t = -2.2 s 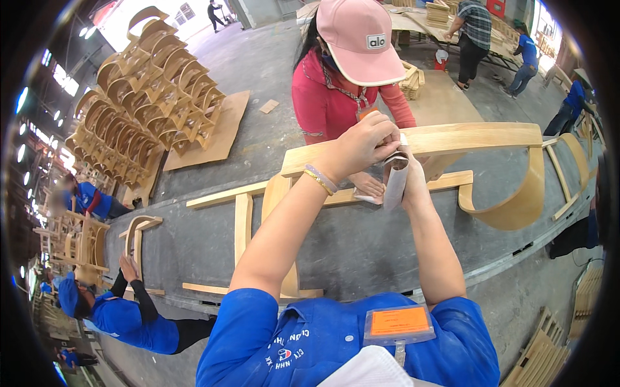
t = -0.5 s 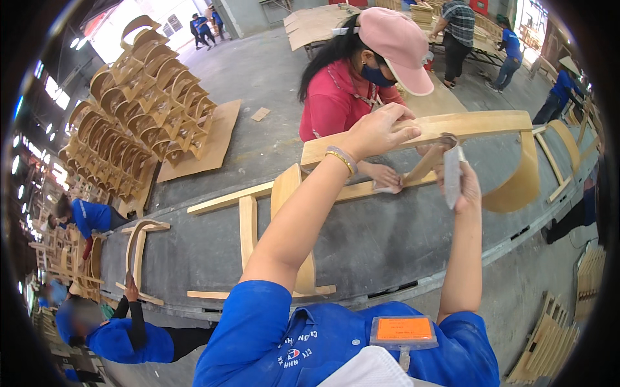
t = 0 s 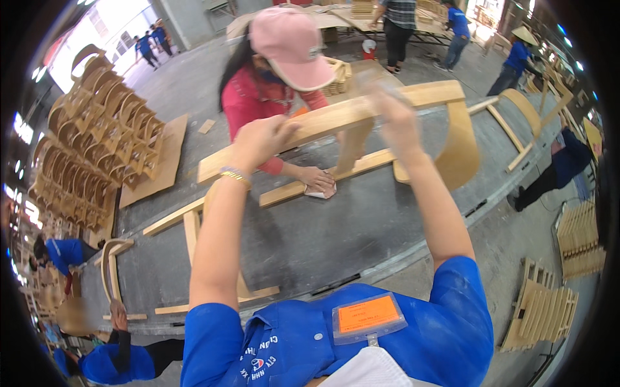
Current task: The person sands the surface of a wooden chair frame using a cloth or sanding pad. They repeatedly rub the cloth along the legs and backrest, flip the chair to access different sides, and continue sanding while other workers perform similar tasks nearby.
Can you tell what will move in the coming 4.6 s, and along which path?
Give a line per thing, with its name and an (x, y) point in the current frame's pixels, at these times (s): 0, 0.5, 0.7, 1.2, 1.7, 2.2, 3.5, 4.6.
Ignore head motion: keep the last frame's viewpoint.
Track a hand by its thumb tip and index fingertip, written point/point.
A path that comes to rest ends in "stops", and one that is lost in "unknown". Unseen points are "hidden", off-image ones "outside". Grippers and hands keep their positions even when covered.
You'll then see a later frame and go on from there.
folded gray sandpaper: (384, 91) (401, 102) (454, 83) (432, 79) (431, 87) (383, 103) (365, 107) (315, 111)
wooden chair frame with curved backrest: (355, 143) (364, 139) (364, 139) (366, 137) (366, 133) (365, 141) (355, 141) (375, 120)
left hand: (294, 124)/(287, 122) (291, 117)/(274, 134) (294, 115)/(275, 133) (298, 113)/(279, 132) (302, 109)/(283, 127) (305, 107)/(287, 124) (261, 155)/(248, 135) (255, 151)/(243, 130)
right hand: (387, 111)/(381, 94) (411, 100)/(394, 90) (442, 87)/(431, 75) (427, 86)/(419, 81) (426, 92)/(415, 78) (384, 107)/(369, 96) (364, 114)/(344, 91) (306, 119)/(297, 96)

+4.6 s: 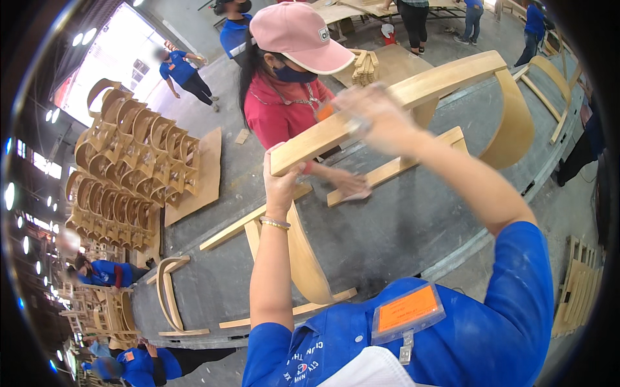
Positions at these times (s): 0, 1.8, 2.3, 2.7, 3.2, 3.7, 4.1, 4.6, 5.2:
folded gray sandpaper: (358, 114) (287, 149) (401, 74) (482, 46) (415, 60) (289, 122) (326, 115) (481, 46) (428, 69)
left hand: (302, 163)/(285, 143) (303, 156)/(288, 141) (312, 153)/(295, 136) (309, 152)/(292, 136) (317, 150)/(298, 132) (317, 136)/(297, 125) (314, 142)/(295, 127) (312, 147)/(297, 132) (322, 136)/(304, 124)
right hand: (351, 123)/(337, 99) (273, 171)/(255, 149) (406, 84)/(398, 62) (482, 49)/(483, 41) (413, 69)/(413, 49) (286, 130)/(286, 113) (314, 142)/(296, 132) (486, 56)/(476, 43) (426, 81)/(408, 62)

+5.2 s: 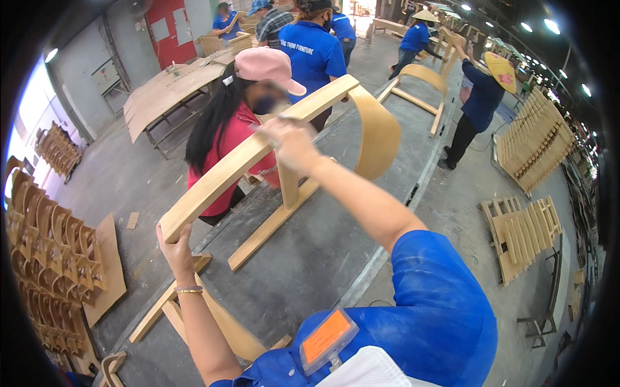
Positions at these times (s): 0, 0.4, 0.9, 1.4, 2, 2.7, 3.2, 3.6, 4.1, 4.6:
folded gray sandpaper: (276, 129) (184, 220) (255, 146) (350, 78) (287, 133) (290, 125) (364, 74) (344, 88) (186, 233) (405, 160)
wooden chair frame with curved backrest: (289, 176) (289, 168) (292, 153) (292, 162) (281, 181) (300, 180) (306, 159) (304, 160) (308, 168) (322, 177)
left hand: (188, 224)/(171, 215) (189, 222)/(173, 214) (187, 224)/(173, 216) (189, 229)/(174, 220) (218, 216)/(193, 206) (218, 229)/(196, 218) (207, 235)/(186, 222) (211, 227)/(190, 217) (219, 226)/(199, 216) (231, 247)/(215, 233)
right hand: (275, 141)/(255, 128) (176, 240)/(157, 233) (250, 164)/(223, 159) (348, 84)/(344, 79) (295, 141)/(276, 124) (289, 141)/(270, 129) (364, 79)/(361, 75) (342, 96)/(333, 81) (183, 256)/(169, 248) (398, 164)/(400, 149)

